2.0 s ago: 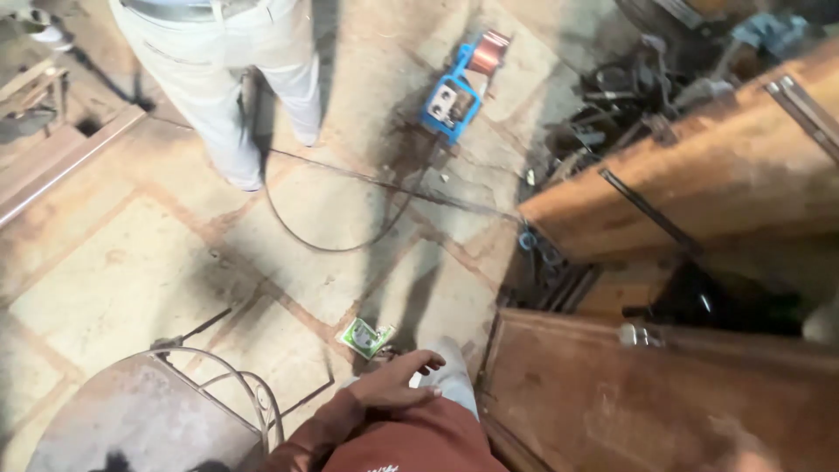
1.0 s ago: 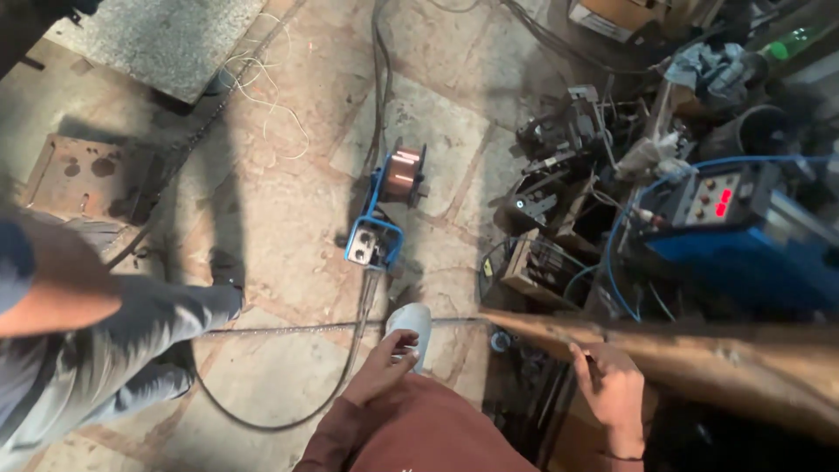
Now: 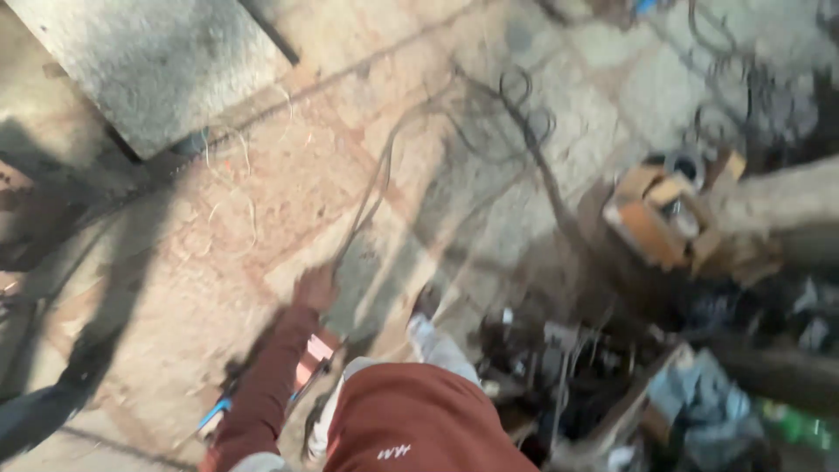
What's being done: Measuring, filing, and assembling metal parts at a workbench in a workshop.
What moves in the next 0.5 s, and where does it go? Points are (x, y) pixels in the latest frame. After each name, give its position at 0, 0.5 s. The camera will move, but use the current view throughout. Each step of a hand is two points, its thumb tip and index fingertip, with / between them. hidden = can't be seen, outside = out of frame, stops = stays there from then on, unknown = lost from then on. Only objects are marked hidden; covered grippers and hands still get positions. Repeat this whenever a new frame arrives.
left hand: (338, 288)/(336, 270) (392, 199)/(386, 202)
right hand: (497, 435)/(493, 442) (531, 155)/(533, 150)

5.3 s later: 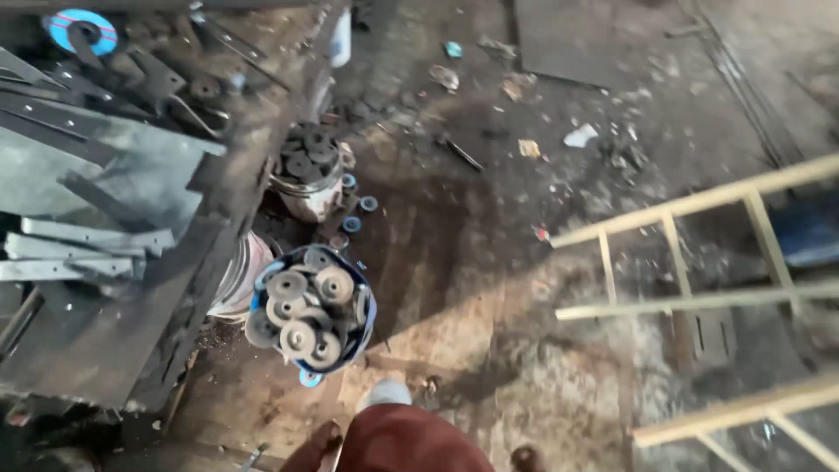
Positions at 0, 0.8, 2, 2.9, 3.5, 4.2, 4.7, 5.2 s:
flat steel strip with holes: hidden hidden hidden hidden outside (28, 75) outside outside
left hand: (363, 394)/(360, 386) (404, 261)/(401, 267) (377, 166)/(367, 177) (392, 125)/(388, 133) (246, 35)/(239, 36) (59, 140)/(56, 146) outside outside
right hand: (526, 423)/(531, 414) (484, 197)/(484, 190) outside outside outside outside outside outside

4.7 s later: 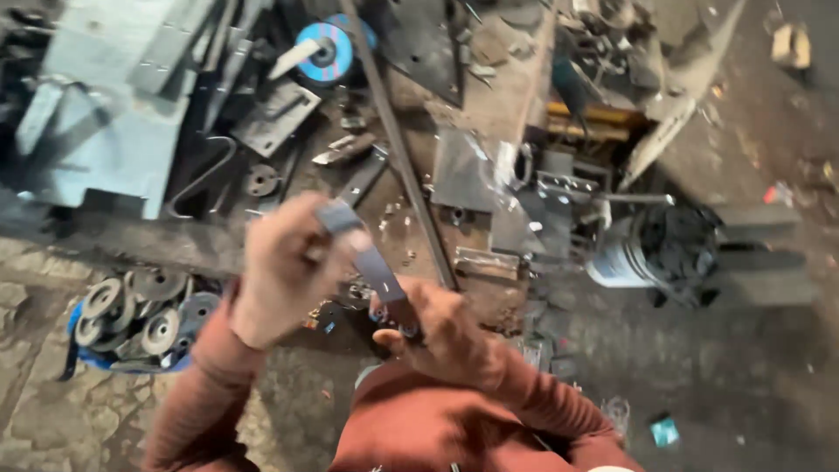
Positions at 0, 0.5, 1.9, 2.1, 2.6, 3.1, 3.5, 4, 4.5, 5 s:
flat steel strip with holes: (371, 266) (400, 237) (544, 223) (550, 223) (561, 212) (554, 220) (552, 223) (551, 224) (556, 218) (564, 212)
steel clamp screw handle: (636, 198) (636, 198) (580, 179) (572, 189) (595, 236) (582, 173) (614, 173) (589, 179) (566, 191) (551, 227)
left hand: (359, 236)/(349, 226) (388, 281)/(395, 264) (491, 268)/(500, 234) (498, 274)/(503, 236) (508, 266)/(507, 229) (507, 260)/(517, 214) (508, 256)/(516, 214) (505, 255)/(511, 218) (510, 259)/(522, 212) (511, 259)/(521, 214)
right hand: (387, 333)/(397, 288) (424, 286)/(440, 256) (570, 133)/(562, 148) (568, 151)/(558, 164) (587, 272)/(592, 263) (589, 150)/(569, 145) (633, 116)/(616, 115) (599, 124)/(585, 129) (569, 168)/(554, 180) (548, 235)/(542, 232)

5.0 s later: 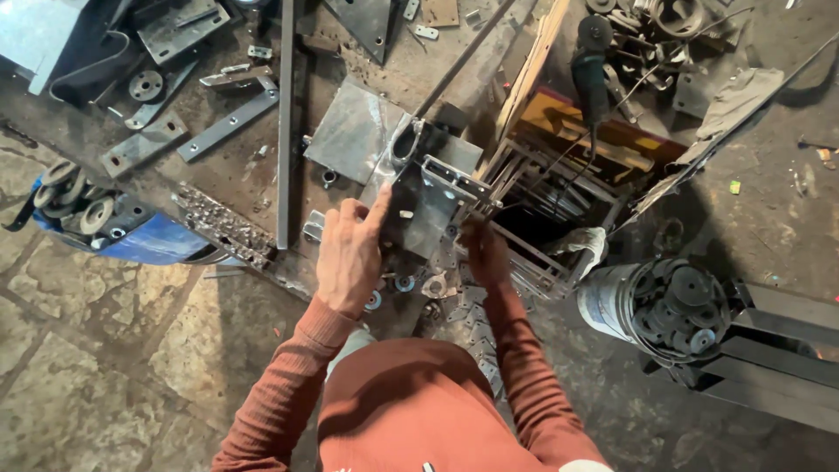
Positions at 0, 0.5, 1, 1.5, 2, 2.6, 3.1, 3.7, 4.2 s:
steel clamp screw handle: (477, 226) (472, 244) (500, 218) (507, 177) (483, 210) (491, 210) (496, 212) stops
left hand: (365, 233)/(386, 187) (365, 231)/(387, 186) (367, 229)/(387, 185) (366, 230)/(389, 184) (370, 232)/(389, 187) (374, 242)/(364, 233) (372, 250)/(359, 248) stops
right hand: (469, 232)/(466, 228) (446, 281)/(461, 280) (482, 235)/(495, 225) (533, 128)/(525, 140) (481, 219)/(476, 220) (495, 212)/(476, 210) stops

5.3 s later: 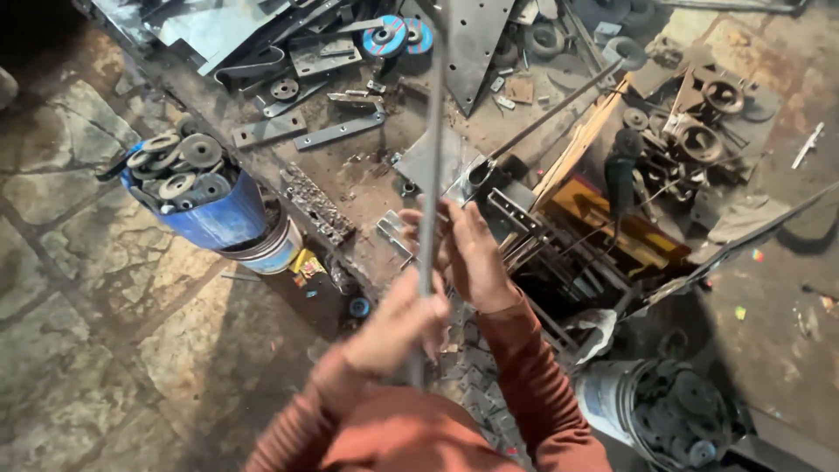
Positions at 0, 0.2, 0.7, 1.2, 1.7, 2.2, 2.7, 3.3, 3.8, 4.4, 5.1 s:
long square steel bending bar: (431, 190) (500, 215) (566, 352) (574, 346) (590, 322) (577, 335) (576, 337) (560, 339) (564, 342) (530, 361) (550, 351)
flat steel strip with holes: (439, 231) (436, 234) (440, 222) (441, 226) (439, 223) (438, 222) (439, 222) (446, 224) (451, 213) stops
left hand: (439, 300)/(438, 301) (482, 396)/(481, 381) (413, 269)/(407, 250) (416, 266)/(410, 258) (415, 266)/(411, 255) (411, 263)/(412, 254) (409, 264)/(412, 254) (430, 232)/(423, 220) (435, 215)/(425, 222) (431, 206)/(422, 214) (431, 205)/(419, 214)
right hand: (479, 202)/(437, 194) (502, 247)/(480, 254) (556, 365)/(563, 371) (563, 360)/(574, 355) (584, 347)/(605, 341) (576, 359)/(600, 347) (573, 367)/(590, 347) (553, 358)/(574, 338) (591, 436)/(575, 420) (560, 457)/(542, 456) (590, 440)/(573, 452)

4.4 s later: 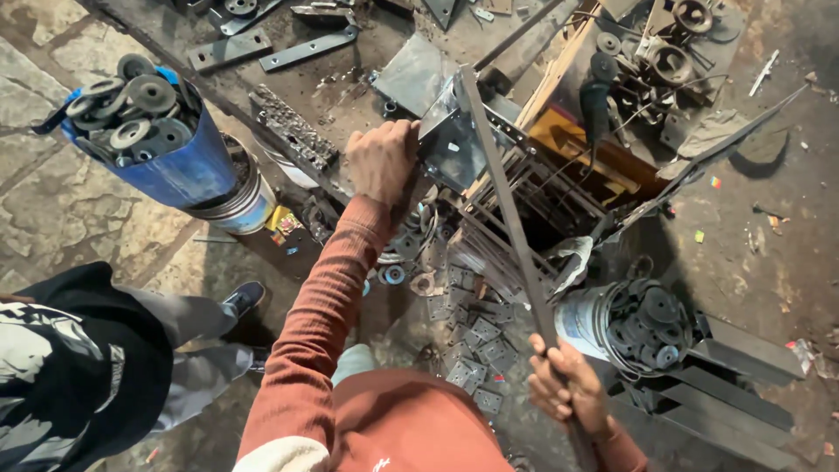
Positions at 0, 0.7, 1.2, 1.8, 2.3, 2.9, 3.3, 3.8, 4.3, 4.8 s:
long square steel bending bar: (526, 269) (542, 261) (524, 271) (520, 275) (507, 277) (515, 272) (492, 282) (512, 285) (486, 277) (516, 279)
left hand: (417, 125)/(408, 135) (417, 124)/(406, 136) (409, 116)/(396, 127) (416, 119)/(402, 126) (411, 108)/(397, 117) (413, 110)/(399, 119) (409, 98)/(396, 106) stops
right hand: (558, 351)/(541, 353) (582, 336)/(567, 349) (556, 339)/(538, 353) (550, 343)/(534, 357) (532, 352)/(513, 366) (544, 350)/(529, 369) (514, 358)/(491, 372) (536, 363)/(521, 378) (504, 364)/(481, 378) (536, 358)/(520, 375)

